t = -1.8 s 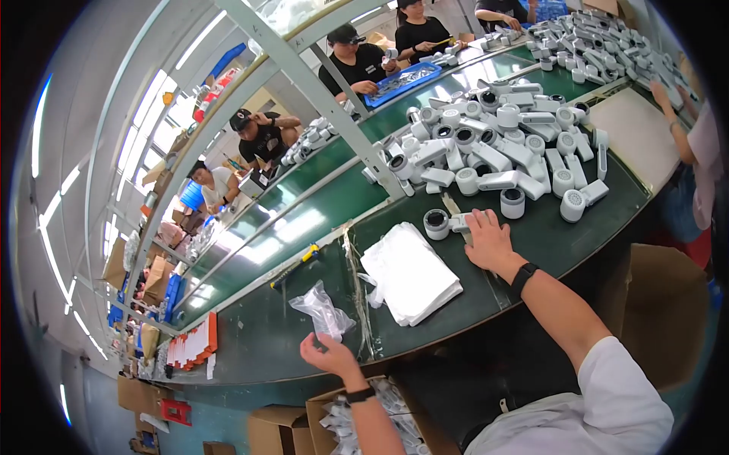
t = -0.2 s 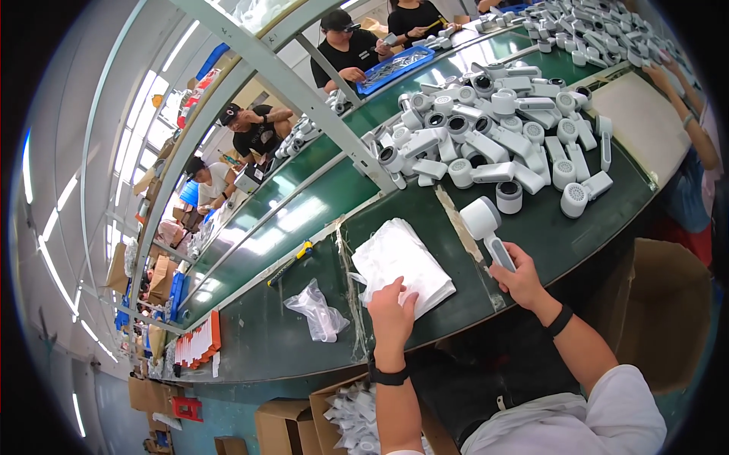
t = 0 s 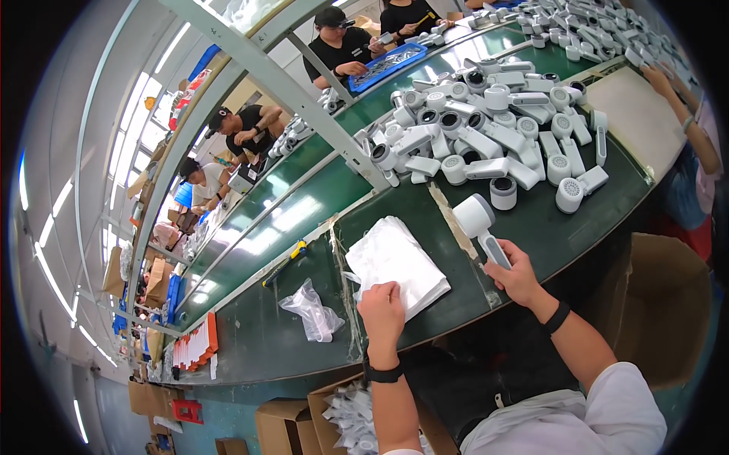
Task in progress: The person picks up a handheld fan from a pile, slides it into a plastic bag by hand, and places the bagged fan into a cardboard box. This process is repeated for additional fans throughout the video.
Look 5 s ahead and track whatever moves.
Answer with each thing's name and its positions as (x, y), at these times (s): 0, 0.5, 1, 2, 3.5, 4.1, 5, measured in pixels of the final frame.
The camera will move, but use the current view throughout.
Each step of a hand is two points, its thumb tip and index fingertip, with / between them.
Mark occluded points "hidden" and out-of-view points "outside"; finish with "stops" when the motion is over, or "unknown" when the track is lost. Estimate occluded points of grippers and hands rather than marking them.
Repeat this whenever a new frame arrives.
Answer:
white handheld fan: (488, 231) (496, 231) (464, 266) (484, 340) (369, 328) (288, 332) (301, 316)
clear plastic bag: (393, 270) (392, 272) (413, 289) (448, 295) (384, 326) (285, 332) (299, 315)
left hand: (398, 290)/(394, 284) (391, 298)/(391, 293) (435, 309)/(433, 299) (436, 303)/(438, 294) (411, 344)/(403, 321) (300, 344)/(293, 345) (357, 317)/(362, 319)

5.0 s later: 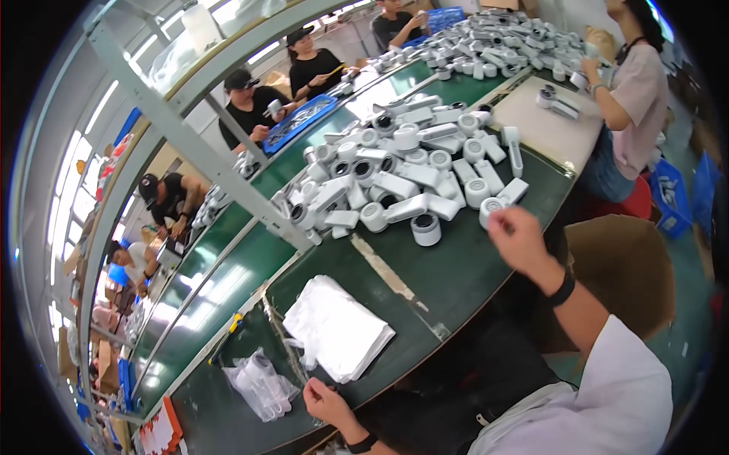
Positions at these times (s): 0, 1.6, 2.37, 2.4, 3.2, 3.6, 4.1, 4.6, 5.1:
white handheld fan: (503, 201) (429, 291) (430, 291) (431, 291) (428, 291) (436, 312) (404, 300) (410, 304) (454, 349)
clear plastic bag: hidden (335, 321) (335, 320) (336, 320) (335, 324) (379, 343) (385, 342) (387, 326) (398, 311)
left hand: (312, 379)/(318, 379) (357, 341)/(354, 341) (343, 342)/(340, 340) (339, 341)/(336, 339) (335, 344)/(332, 342) (367, 347)/(369, 345) (370, 351)/(373, 349) (388, 332)/(387, 331) (393, 324)/(393, 321)
right hand: (495, 227)/(495, 219) (445, 311)/(429, 301) (445, 311)/(430, 302) (445, 311)/(430, 303) (436, 315)/(429, 308) (434, 337)/(420, 319) (411, 324)/(411, 305) (424, 325)/(422, 303) (469, 351)/(444, 306)

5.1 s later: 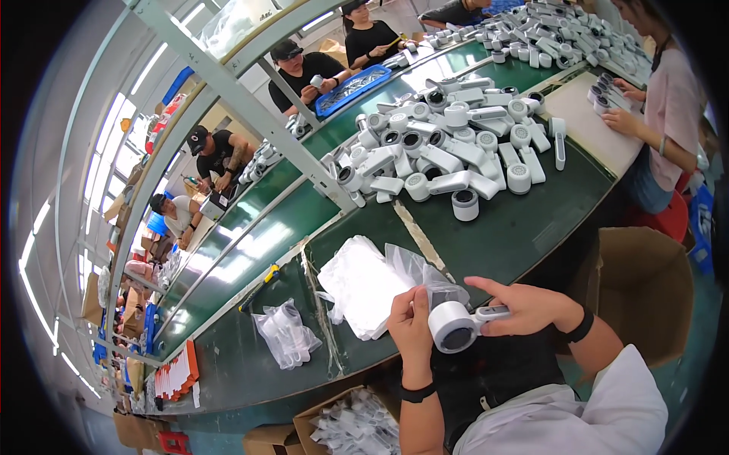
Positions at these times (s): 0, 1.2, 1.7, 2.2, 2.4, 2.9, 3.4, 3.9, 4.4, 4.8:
white handheld fan: (468, 322) (452, 282) (405, 312) (268, 379) (252, 376) (268, 346) stops
white handheld fan: (436, 184) (436, 184) (436, 184) (436, 184) (436, 184) (436, 184) (436, 184) (436, 186) (424, 189) (445, 253)
clear plastic bag: (424, 279) (452, 285) (412, 309) (273, 375) (251, 374) (266, 345) stops
left hand: (418, 291)/(419, 288) (465, 330)/(462, 322) (426, 335)/(425, 311) (304, 389)/(292, 384) (277, 385)/(269, 384) (281, 360)/(272, 362) (343, 330)/(344, 328) (346, 330)/(348, 328) (348, 328)/(349, 325) (396, 310)/(387, 305)
right hand: (483, 328)/(467, 281) (455, 293)/(448, 277) (449, 301)/(442, 291) (434, 317)/(434, 309) (436, 301)/(437, 294) (441, 300)/(441, 294) (475, 239)/(477, 230) (451, 196)/(453, 175) (452, 203)/(450, 193) (462, 284)/(451, 269)

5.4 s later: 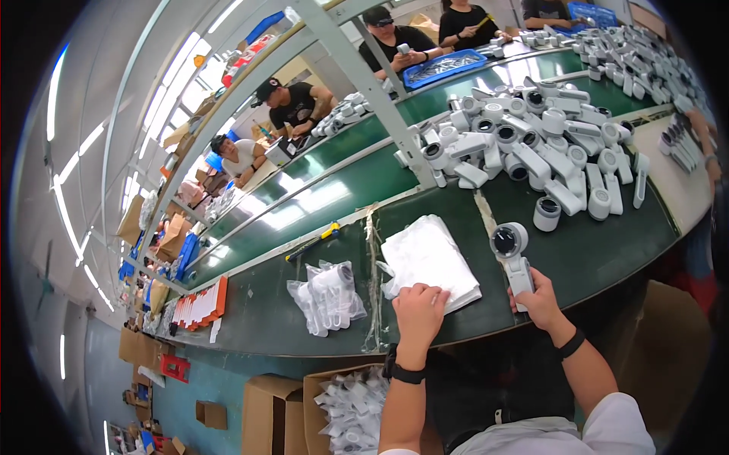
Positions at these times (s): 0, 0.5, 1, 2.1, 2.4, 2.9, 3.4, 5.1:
white handheld fan: (514, 259) (512, 260) (511, 260) (510, 262) (511, 261) (496, 251) (510, 319) (471, 298)
clear plastic bag: (428, 264) (429, 263) (429, 263) (431, 263) (433, 272) (447, 278) (450, 281) (461, 290)
left hand: (444, 295)/(439, 293) (441, 294)/(436, 294) (429, 285)/(425, 283) (421, 280)/(421, 275) (439, 295)/(437, 287) (446, 294)/(447, 292) (445, 292)/(445, 288) (466, 315)/(466, 306)
right hand: (518, 297)/(511, 277) (515, 296)/(509, 280) (515, 297)/(508, 280) (514, 297)/(507, 280) (512, 296)/(507, 280) (484, 289)/(493, 268) (524, 335)/(513, 313) (480, 320)/(479, 286)

